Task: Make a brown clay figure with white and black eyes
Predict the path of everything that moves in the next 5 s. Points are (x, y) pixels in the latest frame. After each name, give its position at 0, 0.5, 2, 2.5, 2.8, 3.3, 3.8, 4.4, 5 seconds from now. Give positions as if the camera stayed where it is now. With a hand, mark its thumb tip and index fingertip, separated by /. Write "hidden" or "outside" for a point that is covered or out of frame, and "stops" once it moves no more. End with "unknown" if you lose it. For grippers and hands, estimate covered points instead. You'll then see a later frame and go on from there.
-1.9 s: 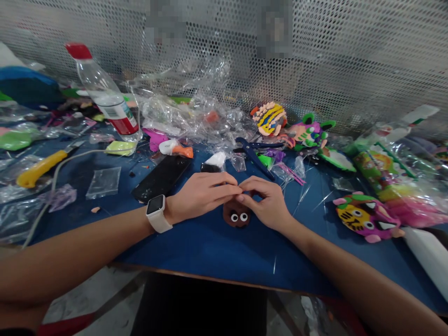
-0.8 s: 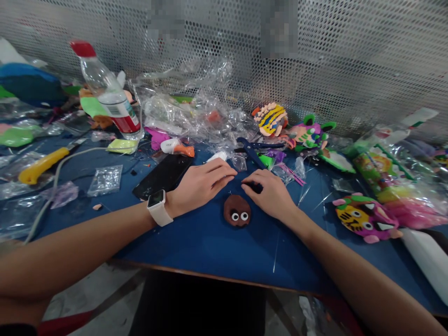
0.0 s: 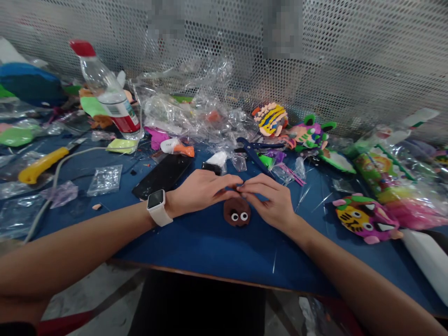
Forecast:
black clay in clear plastic bag: (212, 168) (217, 172) (232, 174) (223, 171) (216, 168) (205, 164) stops
left hand: (236, 193)/(239, 180) (216, 178)/(215, 170) (229, 178)/(234, 168) (217, 176)/(232, 172) (223, 179)/(228, 177) (239, 193)/(241, 185) (237, 192)/(244, 185) stops
right hand: (243, 191)/(237, 192) (248, 183)/(246, 190) (245, 185)/(238, 182) (247, 184)/(244, 185) (244, 183)/(242, 186) (238, 186)/(237, 189) (237, 190)/(237, 189) (237, 190)/(235, 188) (239, 188)/(236, 193)

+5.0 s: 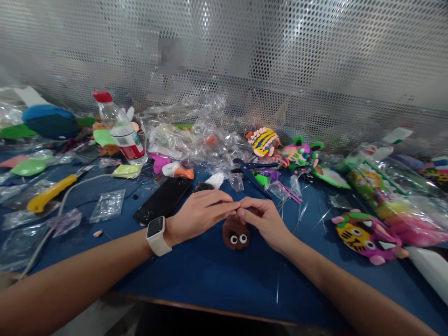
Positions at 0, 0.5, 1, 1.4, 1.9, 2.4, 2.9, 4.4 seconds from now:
thin black clay strip: hidden hidden hidden hidden hidden (238, 208) (241, 216) (241, 218)
left hand: (233, 212)/(238, 208) (234, 214)/(235, 211) (233, 213)/(239, 208) (233, 214)/(237, 211) (233, 213)/(238, 210) (235, 214)/(237, 212) (237, 220)/(238, 219) (240, 226)/(236, 221)
right hand: (237, 210)/(235, 215) (236, 210)/(233, 218) (235, 213)/(233, 215) (234, 216)/(233, 213) (235, 216)/(234, 211) (237, 214)/(236, 215) (240, 219)/(239, 221) (240, 222)/(240, 223)

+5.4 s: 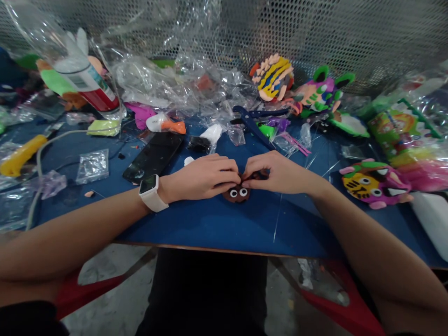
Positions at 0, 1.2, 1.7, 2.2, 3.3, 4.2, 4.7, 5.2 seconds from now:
black clay in clear plastic bag: (199, 145) (199, 145) (199, 145) (199, 145) (199, 145) (219, 149) (229, 157) (231, 164)
left hand: (236, 184)/(237, 184) (233, 185)/(236, 190) (232, 185)/(237, 191) (231, 185)/(236, 191) (225, 179)/(229, 193) (216, 154)/(226, 139) (232, 164)/(237, 146) (232, 170)/(242, 150)
right hand: (243, 186)/(243, 187) (248, 184)/(244, 190) (249, 184)/(244, 189) (252, 184)/(246, 189) (247, 184)/(241, 190) (246, 164)/(236, 165) (243, 160)/(238, 155) (240, 169)/(238, 163)

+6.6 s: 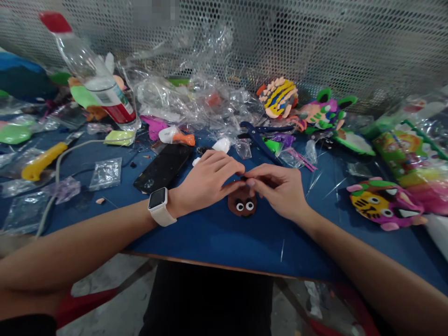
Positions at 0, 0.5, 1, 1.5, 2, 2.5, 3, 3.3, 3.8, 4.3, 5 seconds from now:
left hand: (246, 182)/(241, 176) (244, 182)/(245, 180) (243, 182)/(241, 180) (243, 183)/(243, 182) (245, 187)/(244, 186) (244, 185)/(244, 185) (243, 184)/(246, 180) stops
right hand: (246, 181)/(245, 176) (245, 178)/(251, 176) (242, 183)/(246, 178) (246, 184)/(249, 179) (244, 196)/(252, 183) (245, 191)/(248, 179) (247, 185)/(252, 177) (248, 182)/(253, 178) (249, 187)/(251, 183) (247, 191)/(250, 182) (248, 184)/(250, 179)

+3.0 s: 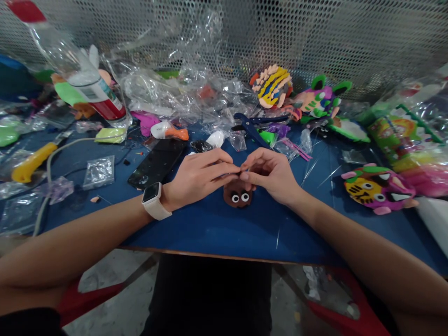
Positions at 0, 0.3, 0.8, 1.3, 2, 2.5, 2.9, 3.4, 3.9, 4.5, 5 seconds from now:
right hand: (239, 177)/(245, 168) (241, 174)/(246, 170) (242, 179)/(244, 175) (240, 183)/(243, 174) (241, 176)/(243, 171) (239, 175)/(247, 164) (239, 180)/(257, 161) (242, 182)/(257, 158) (241, 180)/(248, 158) (244, 175)/(254, 158) (243, 178)/(255, 161)

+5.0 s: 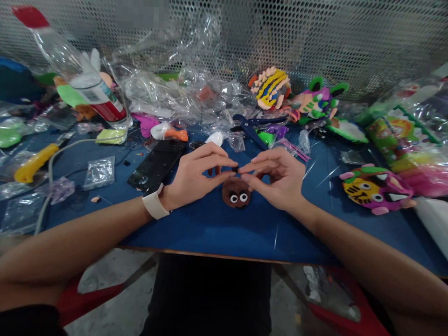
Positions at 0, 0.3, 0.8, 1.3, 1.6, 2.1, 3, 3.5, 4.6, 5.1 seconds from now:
right hand: (241, 178)/(252, 162) (241, 178)/(251, 162) (243, 174)/(250, 162) (244, 174)/(247, 163) (244, 174)/(247, 164) (244, 174)/(246, 165) (240, 174)/(237, 171) (239, 175)/(238, 174) stops

